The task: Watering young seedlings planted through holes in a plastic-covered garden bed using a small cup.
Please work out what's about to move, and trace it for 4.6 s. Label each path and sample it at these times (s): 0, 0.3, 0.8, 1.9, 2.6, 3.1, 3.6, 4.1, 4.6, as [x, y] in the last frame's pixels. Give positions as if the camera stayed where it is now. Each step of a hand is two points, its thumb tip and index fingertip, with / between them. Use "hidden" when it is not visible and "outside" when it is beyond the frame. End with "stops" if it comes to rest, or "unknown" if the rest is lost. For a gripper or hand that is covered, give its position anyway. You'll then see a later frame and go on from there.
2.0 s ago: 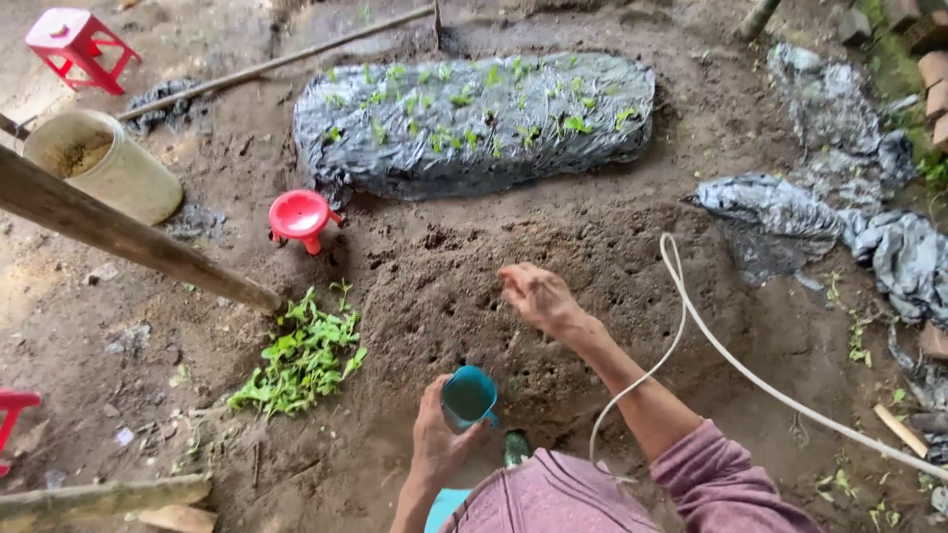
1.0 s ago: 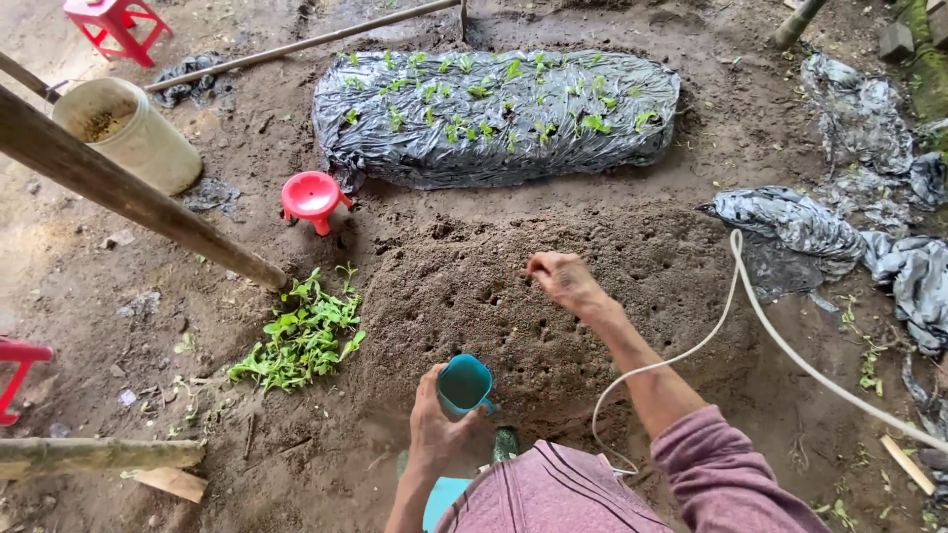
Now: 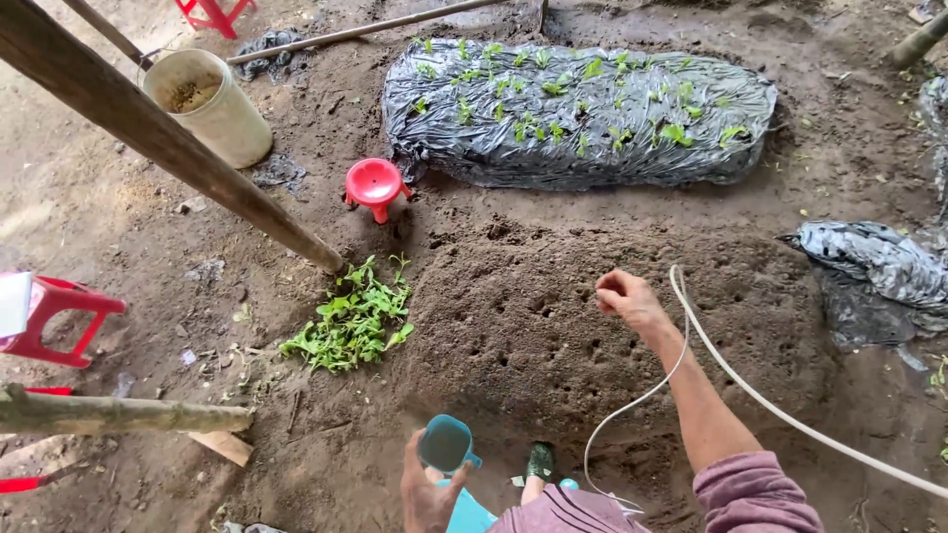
small teal plastic cup: [446, 446] [430, 420] [400, 391] [459, 359] [448, 359] [446, 348] [409, 352] [392, 348] [431, 334]
left hand: [468, 460]/[423, 428] [447, 440]/[414, 403] [414, 416]/[400, 367] [474, 386]/[444, 337] [464, 386]/[445, 340] [460, 369]/[432, 326] [428, 369]/[400, 334] [423, 361]/[399, 327] [450, 370]/[429, 326]
right hand: [598, 293]/[595, 292] [444, 374]/[441, 373] [413, 409]/[416, 410] [578, 286]/[580, 282] [459, 381]/[462, 392] [512, 253]/[501, 259] [457, 206]/[455, 201] [391, 344]/[397, 354] [432, 358]/[441, 362]

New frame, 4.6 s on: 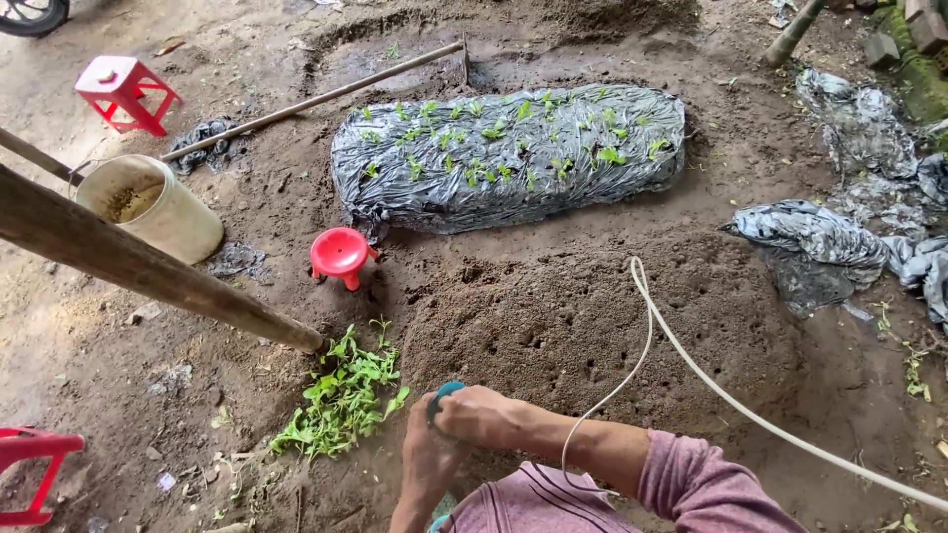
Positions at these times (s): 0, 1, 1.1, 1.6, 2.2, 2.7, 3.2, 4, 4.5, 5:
small teal plastic cup: [443, 403] [517, 430] [528, 437] [550, 443] [533, 449] [535, 442] [556, 443] [556, 454] [551, 444] [558, 437]
left hand: [470, 435]/[438, 395] [537, 455]/[497, 410] [552, 459]/[511, 414] [579, 471]/[547, 424] [555, 463]/[511, 419] [560, 468]/[516, 423] [586, 480]/[548, 429] [582, 474]/[534, 424] [576, 467]/[527, 421] [592, 471]/[550, 422]
right hand: [449, 427]/[459, 429] [568, 369]/[557, 350] [549, 410]/[546, 412] [561, 463]/[560, 468] [600, 372]/[590, 367] [568, 411]/[553, 404] [560, 474]/[561, 481] [700, 298]/[692, 292] [657, 337]/[652, 307] [566, 466]/[567, 467]

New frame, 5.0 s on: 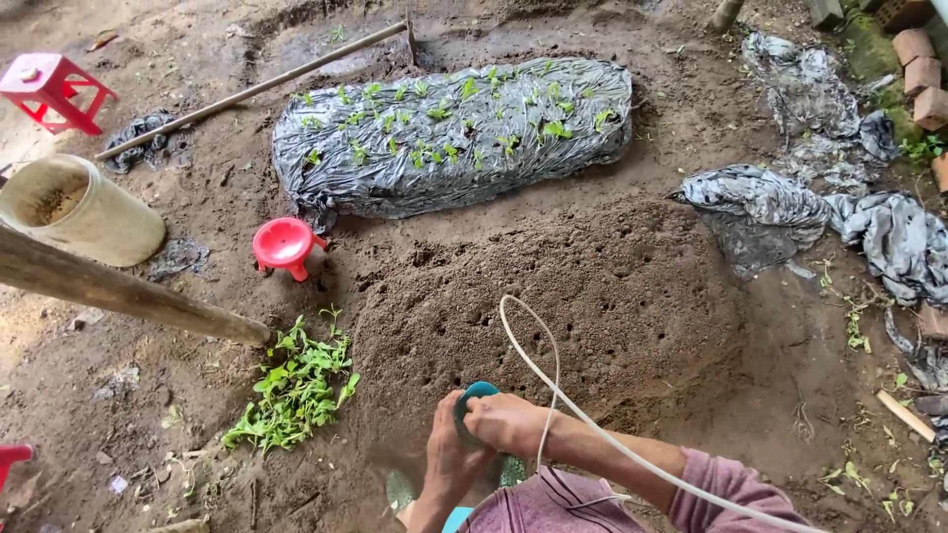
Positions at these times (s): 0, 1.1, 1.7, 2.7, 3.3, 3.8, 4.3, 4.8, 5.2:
small teal plastic cup: [472, 406] [473, 407] [473, 410] [504, 390] [546, 368] [574, 350] [540, 341] [461, 323] [414, 297]
left hand: [505, 436]/[465, 392] [496, 431]/[453, 390] [497, 432]/[456, 392] [505, 418]/[508, 417] [527, 304]/[536, 298] [474, 229]/[480, 218] [414, 406]/[409, 403] [270, 458]/[276, 459] [207, 413]/[217, 414]
right hand: [483, 433]/[485, 434] [594, 246]/[588, 233] [484, 382]/[472, 395] [504, 382]/[481, 395] [563, 349]/[529, 355] [593, 333]/[551, 340] [557, 323]/[516, 338] [472, 307]/[450, 307] [423, 282]/[401, 287]

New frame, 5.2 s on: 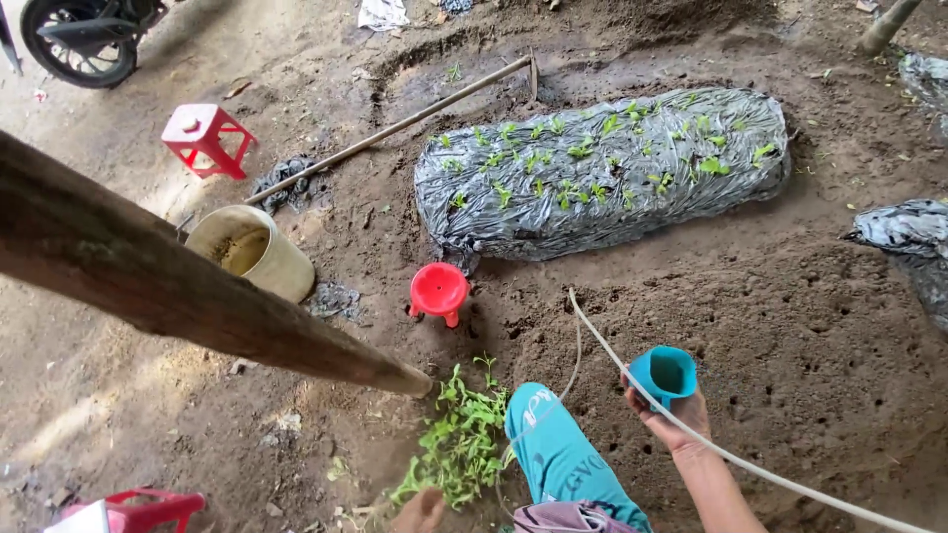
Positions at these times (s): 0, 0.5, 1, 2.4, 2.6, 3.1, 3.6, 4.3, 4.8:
small teal plastic cup: [664, 378] [608, 271] [536, 190] [550, 118] [555, 119] [572, 115] [564, 115] [575, 106] [594, 105]
left hand: [445, 498]/[443, 494] [466, 353]/[465, 348] [512, 153]/[516, 150] outside outside [512, 28]/[522, 25] [555, 120]/[555, 116] outside outside
right hand: [678, 362]/[640, 364] [622, 256]/[590, 263] [553, 175]/[532, 188] [562, 103]/[549, 114] [567, 109]/[555, 118] [587, 98]/[560, 111] [575, 101]/[556, 111] [591, 88]/[566, 106] [611, 89]/[585, 105]

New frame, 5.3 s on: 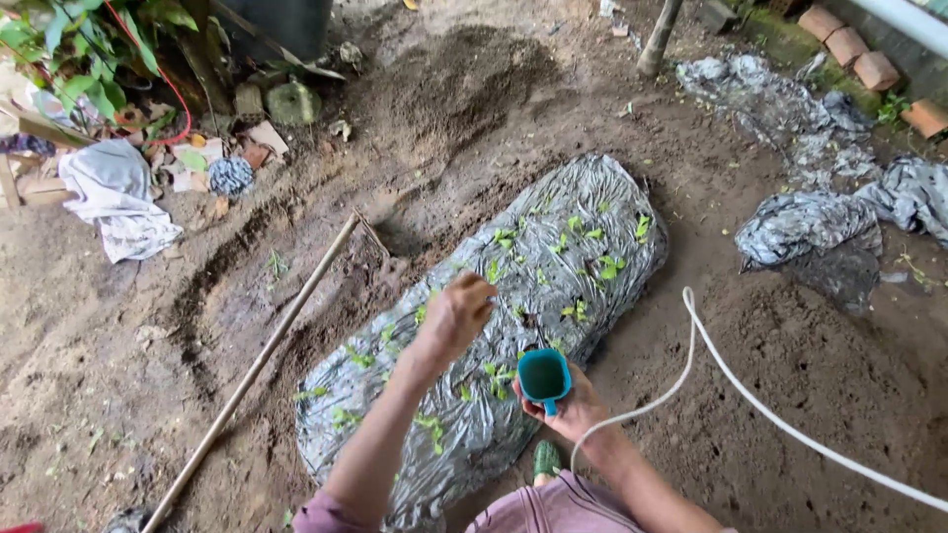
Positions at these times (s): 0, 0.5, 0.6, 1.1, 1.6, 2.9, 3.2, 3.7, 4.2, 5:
small teal plastic cup: [544, 378] [547, 370] [552, 370] [582, 349] [600, 345] [555, 369] [533, 375] [522, 382] [504, 375] [531, 308]
left hand: [491, 303]/[493, 301] [551, 390]/[541, 390] [551, 394]/[543, 389] [544, 268]/[557, 269] [490, 190]/[496, 202] [562, 394]/[546, 340] [543, 403]/[520, 350] [541, 414]/[517, 361] [512, 402]/[487, 354] [546, 333]/[510, 299]
right hand: [555, 357]/[527, 371] [555, 347]/[535, 360] [558, 348]/[538, 361] [596, 325]/[570, 336] [621, 328]/[590, 333] [572, 336]/[543, 349] [556, 342]/[550, 324] [544, 410]/[535, 410] [511, 323]/[506, 318] [558, 221]/[547, 213]

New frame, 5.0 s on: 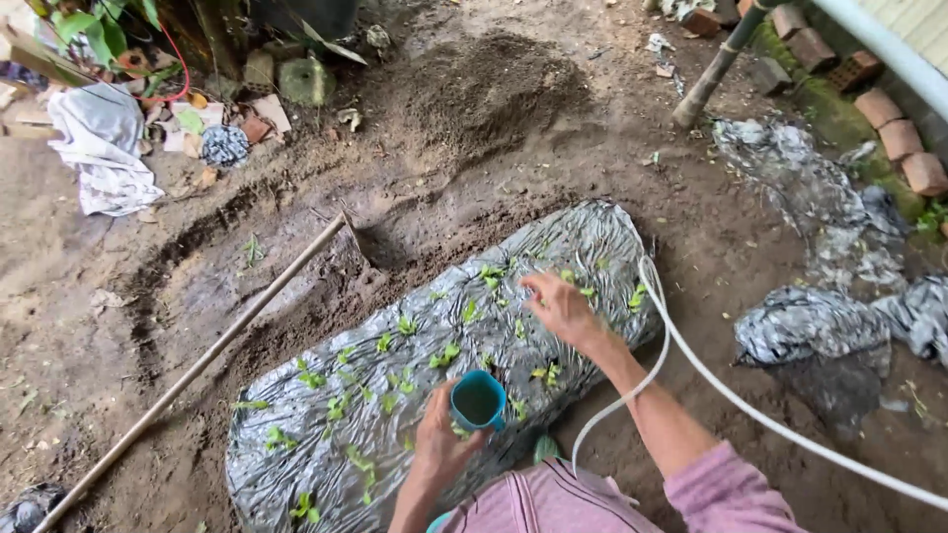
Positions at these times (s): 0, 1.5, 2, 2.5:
small teal plastic cup: [477, 401] [483, 394] [510, 365] [562, 354]
left hand: [487, 435]/[457, 384] [500, 422]/[464, 378] [533, 388]/[492, 351] [584, 369]/[550, 330]
right hand: [527, 311]/[517, 298] [580, 204]/[574, 202] [576, 241]/[568, 224] [583, 362]/[582, 350]

